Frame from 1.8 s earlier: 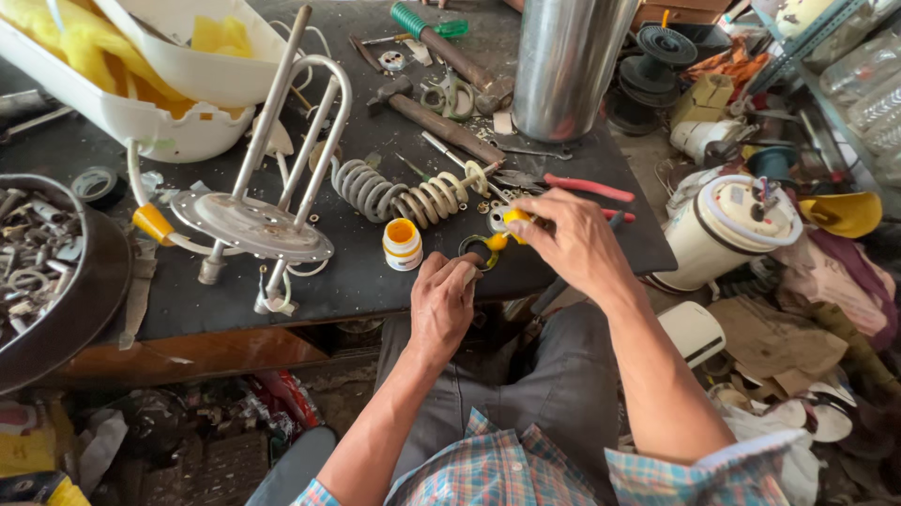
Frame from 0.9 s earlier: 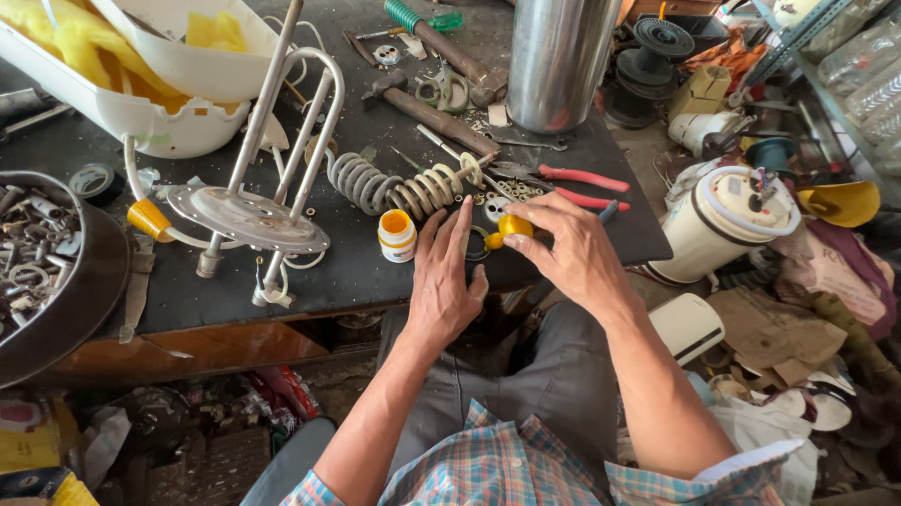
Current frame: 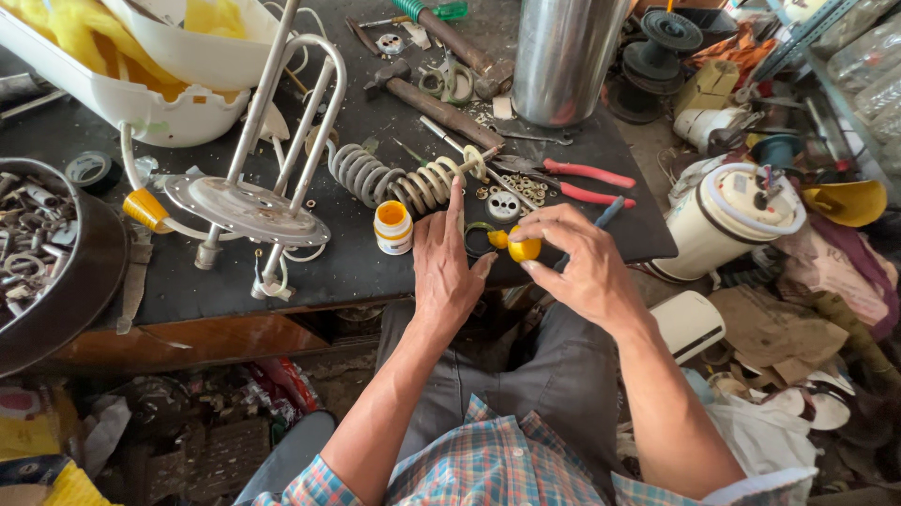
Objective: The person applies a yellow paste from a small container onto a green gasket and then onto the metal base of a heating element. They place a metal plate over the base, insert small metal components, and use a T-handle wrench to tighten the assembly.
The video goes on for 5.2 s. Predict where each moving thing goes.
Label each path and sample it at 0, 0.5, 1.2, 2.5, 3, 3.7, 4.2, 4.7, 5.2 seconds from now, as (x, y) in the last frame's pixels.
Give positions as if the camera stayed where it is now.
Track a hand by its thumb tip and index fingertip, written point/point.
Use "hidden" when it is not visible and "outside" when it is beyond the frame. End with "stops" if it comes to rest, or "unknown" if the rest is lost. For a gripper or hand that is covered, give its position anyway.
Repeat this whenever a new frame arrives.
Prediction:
yellow cap with dauber applicator: (521, 246) (524, 241) (524, 227) (519, 246) (519, 251) (525, 256) (513, 260) (519, 259) (530, 259)
right hand: (530, 265)/(521, 233) (530, 260)/(524, 229) (523, 216)/(536, 204) (522, 266)/(517, 231) (523, 271)/(521, 246) (534, 274)/(530, 254) (521, 278)/(509, 254) (526, 276)/(512, 248) (539, 276)/(526, 246)

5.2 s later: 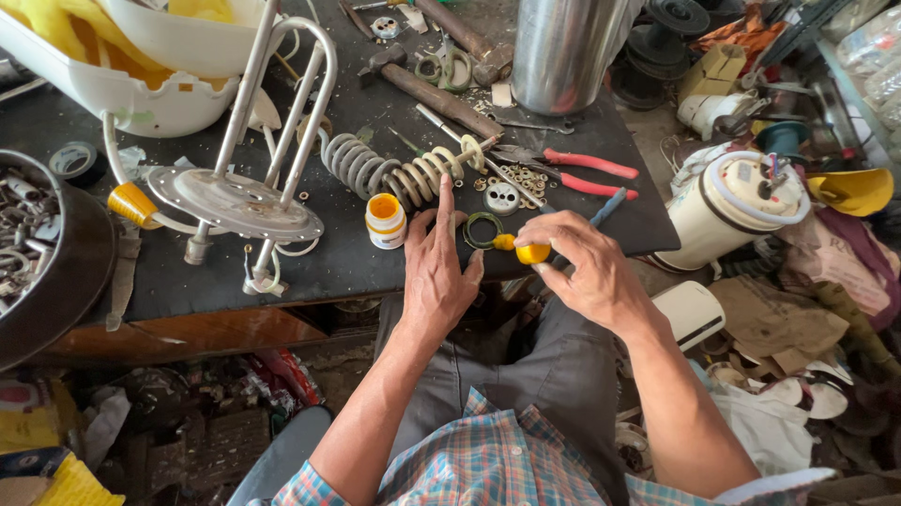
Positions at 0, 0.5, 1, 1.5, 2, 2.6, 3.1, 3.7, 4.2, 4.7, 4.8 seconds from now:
yellow cap with dauber applicator: (529, 252) (530, 222) (523, 203) (530, 234) (527, 215) (508, 212) (508, 228) (516, 243) (529, 237) (522, 243) (520, 250)
right hand: (538, 269)/(525, 239) (530, 234)/(534, 204) (513, 212)/(525, 180) (523, 248)/(531, 217) (522, 232)/(525, 199) (503, 225)/(505, 192) (507, 245)/(504, 213) (525, 265)/(517, 235) (524, 253)/(531, 220) (517, 261)/(527, 230) (514, 269)/(524, 238)

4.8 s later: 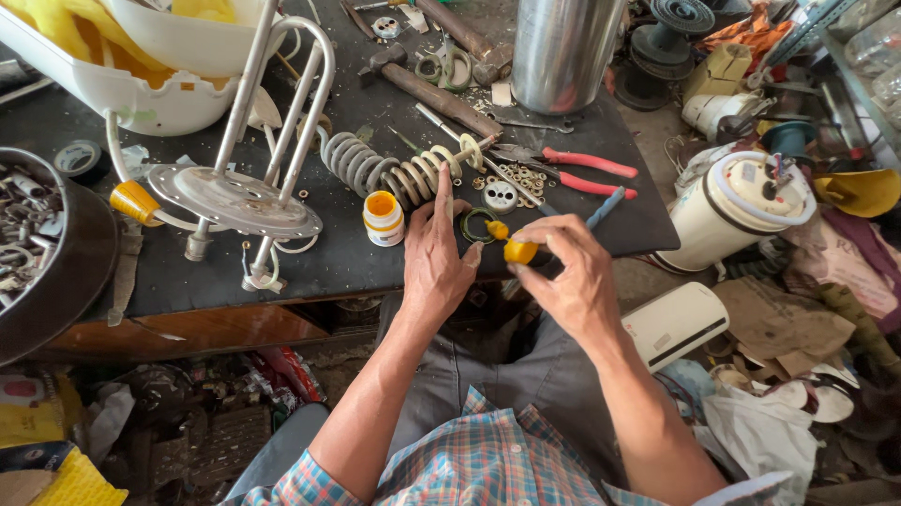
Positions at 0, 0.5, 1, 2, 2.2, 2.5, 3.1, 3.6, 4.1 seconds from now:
yellow cap with dauber applicator: (518, 249) (525, 233) (555, 214) (552, 183) stops
green ring gasket: (480, 226) (479, 227) (479, 227) (483, 236) (488, 239) (489, 248) (516, 230) (563, 216) (572, 217)
left hand: (475, 252)/(437, 168) (476, 251)/(437, 169) (479, 256)/(437, 169) (487, 258)/(429, 175) (492, 266)/(423, 180) (497, 278)/(413, 192) (463, 275)/(402, 204) (493, 209)/(496, 145) (474, 159)/(472, 99)
right hand: (513, 267)/(523, 237) (520, 249)/(530, 219) (548, 231)/(562, 201) (543, 201)/(556, 169) (531, 218)/(538, 189) (523, 248)/(481, 221) (529, 242)/(520, 206) (565, 239)/(574, 195) (577, 239)/(584, 200)

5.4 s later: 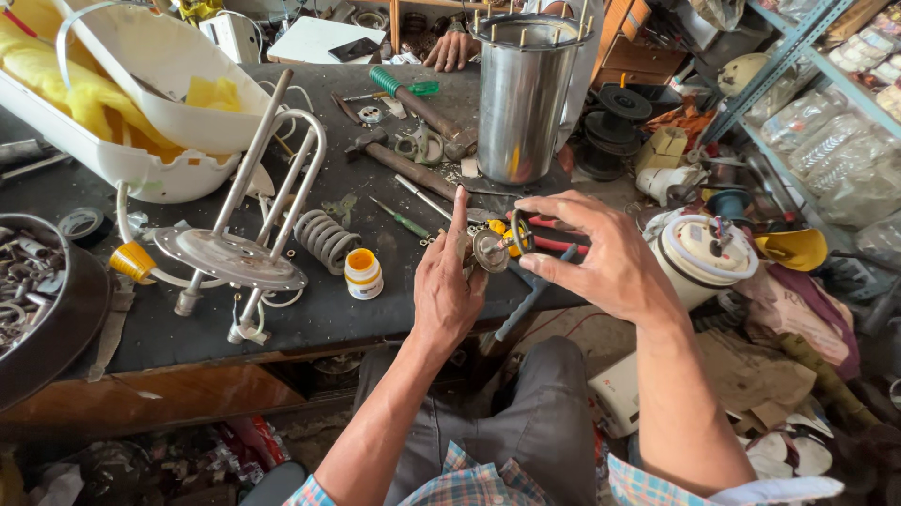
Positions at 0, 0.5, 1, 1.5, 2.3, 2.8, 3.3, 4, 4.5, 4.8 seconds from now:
yellow cap with dauber applicator: (510, 242) (510, 242) (510, 242) (510, 242) (510, 242) (515, 238) (538, 226) (550, 217) (548, 217) (484, 231)
green ring gasket: (520, 233) (508, 237) (494, 242) (487, 247) (454, 208) (442, 197) (481, 192) stops
cream coiled heating element: (483, 250) (478, 249) (475, 248) (472, 248) (443, 217) (436, 213) (481, 193) (467, 209) (453, 224) (453, 224)
left hand: (477, 268)/(454, 190) (470, 267)/(441, 188) (468, 264)/(430, 188) (474, 261)/(429, 188) (453, 222)/(385, 153) (455, 229)/(383, 163) (469, 213)/(462, 132) (471, 203)/(475, 141) (395, 278)/(322, 225) (385, 281)/(325, 234)
right hand: (527, 264)/(527, 208) (523, 268)/(500, 208) (509, 273)/(479, 216) (501, 271)/(475, 225) (524, 219)/(518, 157) (513, 256)/(523, 223) (537, 240)/(543, 211) (548, 233)/(555, 200) (550, 230)/(561, 201) (493, 250)/(488, 214)

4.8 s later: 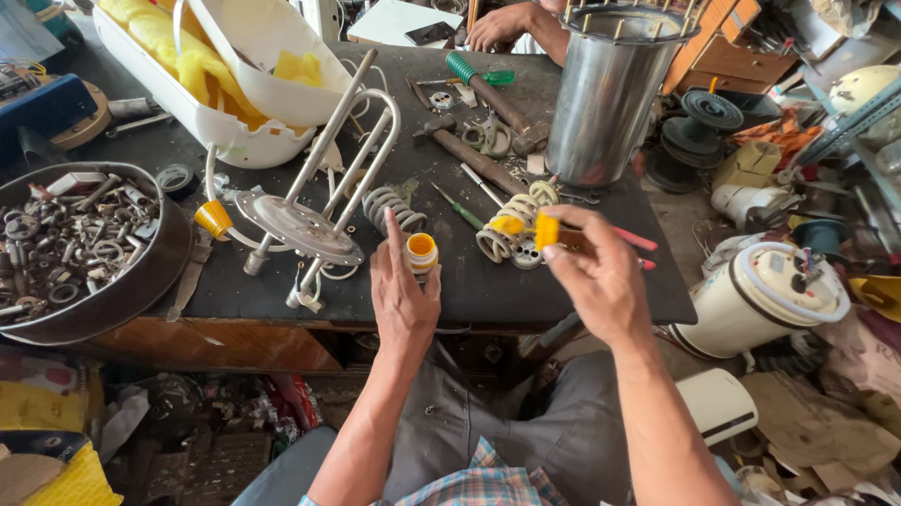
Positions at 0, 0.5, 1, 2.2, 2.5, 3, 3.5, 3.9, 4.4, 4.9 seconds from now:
yellow cap with dauber applicator: (543, 232) (478, 259) (467, 276) (467, 275) (466, 275) (463, 272) (458, 271) (473, 267) (478, 262) (460, 262)
small white jar of yellow paste: (421, 256) (435, 268) (441, 272) (452, 268) (452, 268) (443, 263) (438, 262) (432, 258) stops
left hand: (434, 268)/(384, 214) (447, 281)/(421, 240) (445, 288)/(416, 238) (434, 281)/(458, 239) (432, 283)/(454, 242) (431, 279)/(436, 231) (430, 274)/(432, 230) (435, 277)/(415, 215) (442, 281)/(410, 208) (432, 276)/(405, 203)
right hand: (550, 252)/(549, 214) (490, 282)/(477, 238) (476, 300)/(466, 257) (464, 294)/(471, 257) (466, 286)/(469, 259) (468, 276)/(462, 258) (460, 285)/(468, 261) (477, 269)/(477, 254) (486, 260)/(481, 251) (465, 284)/(462, 242)

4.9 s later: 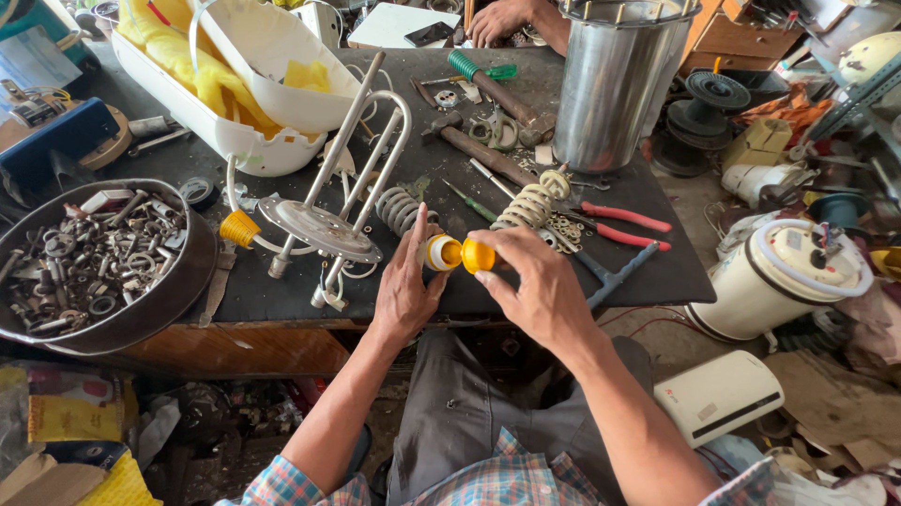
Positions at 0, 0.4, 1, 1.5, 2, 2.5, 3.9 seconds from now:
yellow cap with dauber applicator: (476, 254) (464, 262) (464, 266) (462, 267) (485, 262) (491, 250) (540, 205)
left hand: (448, 272)/(417, 201) (444, 276)/(429, 208) (438, 273)/(431, 210) (438, 272)/(428, 214) (449, 272)/(418, 209) (454, 274)/(411, 207) (482, 252)/(461, 195)
right hand: (481, 276)/(476, 235) (469, 291)/(461, 260) (463, 284)/(470, 256) (463, 282)/(470, 254) (489, 263)/(493, 249) (510, 244)/(503, 239) (570, 204)/(553, 200)

